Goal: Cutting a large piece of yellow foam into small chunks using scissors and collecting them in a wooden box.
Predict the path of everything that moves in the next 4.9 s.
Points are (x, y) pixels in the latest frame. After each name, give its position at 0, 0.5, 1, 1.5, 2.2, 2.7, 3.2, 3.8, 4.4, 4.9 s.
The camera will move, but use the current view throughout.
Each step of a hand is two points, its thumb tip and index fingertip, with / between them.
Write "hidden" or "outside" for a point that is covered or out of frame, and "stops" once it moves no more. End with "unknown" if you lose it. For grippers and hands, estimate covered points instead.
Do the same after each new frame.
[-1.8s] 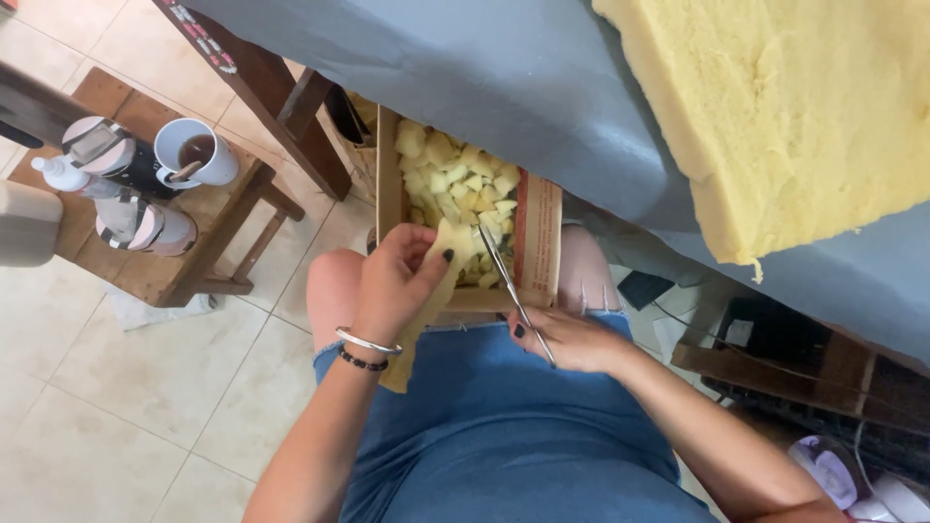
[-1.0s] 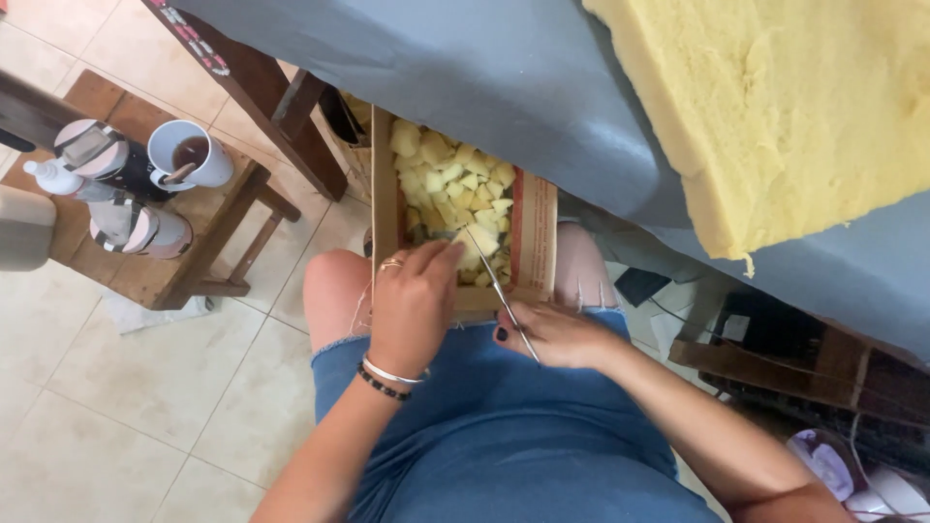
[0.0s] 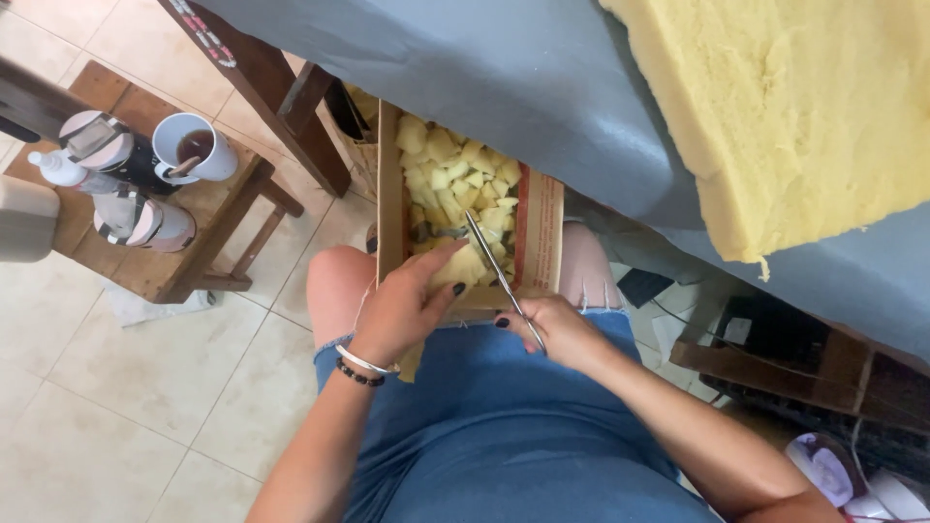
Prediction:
metal scissors: (503, 282) (501, 292) (517, 295) (509, 295) (504, 297) (500, 299) (505, 323) (507, 304) (505, 308) (502, 300)
long yellow foam strip: (453, 276) (453, 306) (450, 246) (455, 259) (442, 300) (446, 302) (452, 313) (431, 282) (446, 283) (452, 286)
left hand: (455, 292)/(461, 247) (468, 284)/(459, 253) (426, 268)/(437, 248) (436, 275)/(447, 256) (449, 291)/(449, 258) (461, 302)/(443, 265) (462, 286)/(452, 267) (433, 286)/(424, 266) (450, 292)/(442, 260) (451, 283)/(449, 266)
right hand: (500, 324)/(513, 339) (495, 325)/(510, 338) (511, 333)/(527, 342) (502, 330)/(521, 344) (501, 336)/(519, 345) (502, 339)/(523, 348) (503, 372)/(526, 357) (506, 342)/(519, 352) (501, 353)/(522, 356) (494, 343)/(514, 360)

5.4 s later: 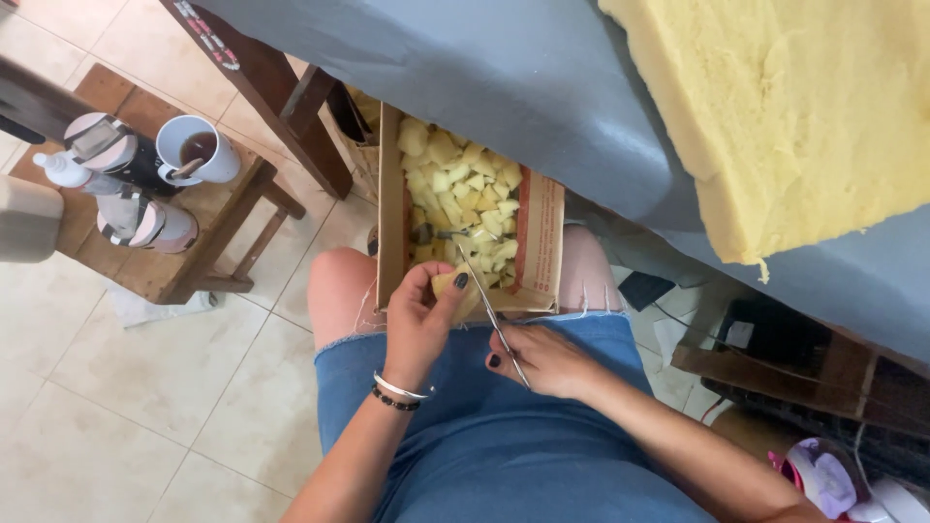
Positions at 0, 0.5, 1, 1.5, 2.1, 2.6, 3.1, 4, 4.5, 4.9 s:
metal scissors: (493, 317) (500, 312) (492, 318) (496, 329) (498, 313) (501, 321) (490, 313) (673, 410) (701, 428) (694, 383)
large yellow foam sheet: (802, 102) (802, 102) (802, 102) (802, 102) (802, 102) (802, 102) (802, 102) (910, 29) (854, 96) (836, 103)
left hand: (457, 278)/(448, 274) (451, 286)/(436, 259) (463, 295)/(453, 274) (464, 284)/(449, 264) (461, 282)/(447, 266) (459, 277)/(451, 262) (461, 276)/(456, 267) (820, 227)/(731, 253) (688, 310)/(673, 319) (665, 329)/(641, 345)
right hand: (483, 355)/(504, 357) (494, 349)/(512, 359) (482, 354)/(503, 365) (494, 374)/(508, 362) (491, 353)/(508, 365) (495, 375)/(516, 358) (481, 352)/(504, 355) (639, 448)/(628, 418) (695, 473)/(672, 455) (687, 447)/(675, 409)

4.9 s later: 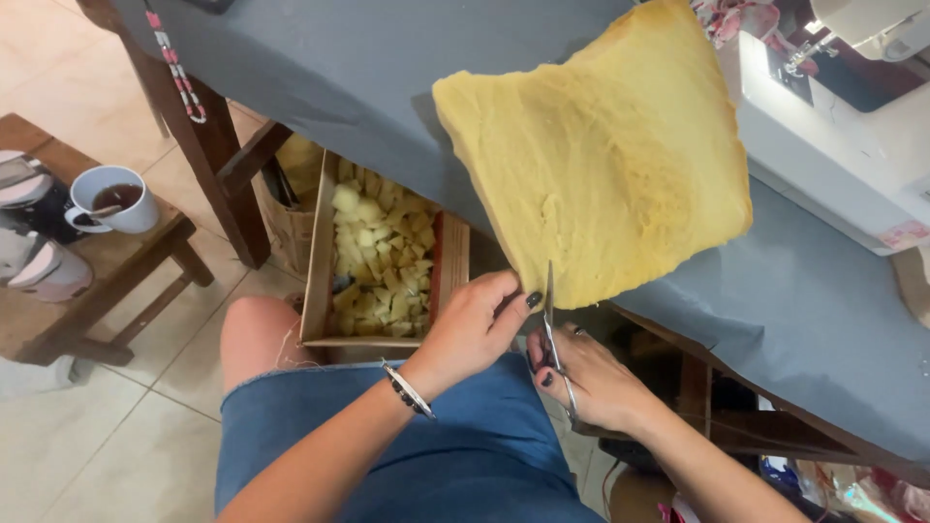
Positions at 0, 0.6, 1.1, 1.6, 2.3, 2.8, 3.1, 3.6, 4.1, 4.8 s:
metal scissors: (551, 340) (549, 330) (539, 298) (660, 346) (531, 114) (604, 125) (432, 342) (418, 319) (417, 328) (411, 317)
large yellow foam sheet: (603, 163) (594, 165) (578, 176) (597, 165) (596, 145) (577, 160) stops
short yellow foam strip: hidden hidden hidden hidden (419, 267) (272, 260) (353, 271) (378, 290) stops
left hand: (528, 300)/(514, 316) (514, 260)/(484, 237) (499, 263)/(488, 236) (501, 223)/(483, 193) (453, 210)/(430, 227) (279, 281)/(272, 265) (365, 295)/(338, 266) (384, 316)/(378, 274) (373, 307)/(373, 275) (372, 307)/(370, 279)
right hand: (545, 373)/(545, 375) (532, 365)/(545, 381) (526, 338)/(545, 363) (680, 415)/(643, 397) (500, 156)/(538, 96) (551, 176)/(568, 111) (422, 389)/(441, 378) (409, 350)/(421, 358) (411, 352)/(419, 358) (406, 347)/(417, 365)

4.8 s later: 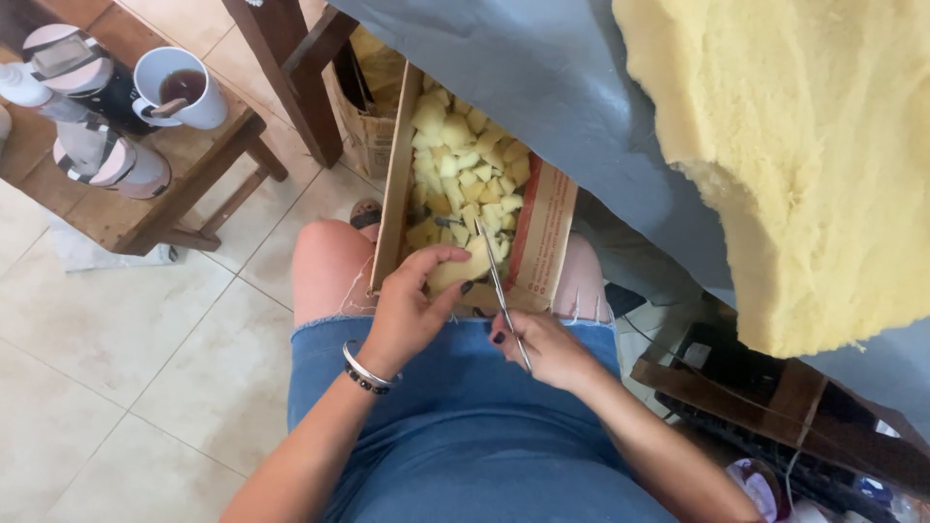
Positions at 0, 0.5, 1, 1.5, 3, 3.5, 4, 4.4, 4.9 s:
metal scissors: (500, 293) (503, 307) (507, 308) (508, 309) (599, 371) (684, 418) (761, 506) (807, 508) (751, 433)
large yellow foam sheet: (814, 153) (814, 153) (814, 153) (814, 153) (814, 153) (908, 193) (873, 218) (763, 158) (671, 154)
left hand: (459, 285)/(459, 252) (450, 275)/(443, 245) (443, 271)/(438, 243) (442, 276)/(440, 251) (603, 240)/(577, 251) (775, 273)/(733, 301) (746, 258)/(695, 235) (682, 405)/(660, 299) (609, 402)/(587, 310)
right hand: (491, 333)/(499, 348) (502, 345)/(504, 357) (505, 347)/(502, 360) (501, 347)/(504, 363) (591, 404)/(582, 419) (686, 505)/(650, 449) outside outside/(740, 520) (730, 478)/(698, 453)

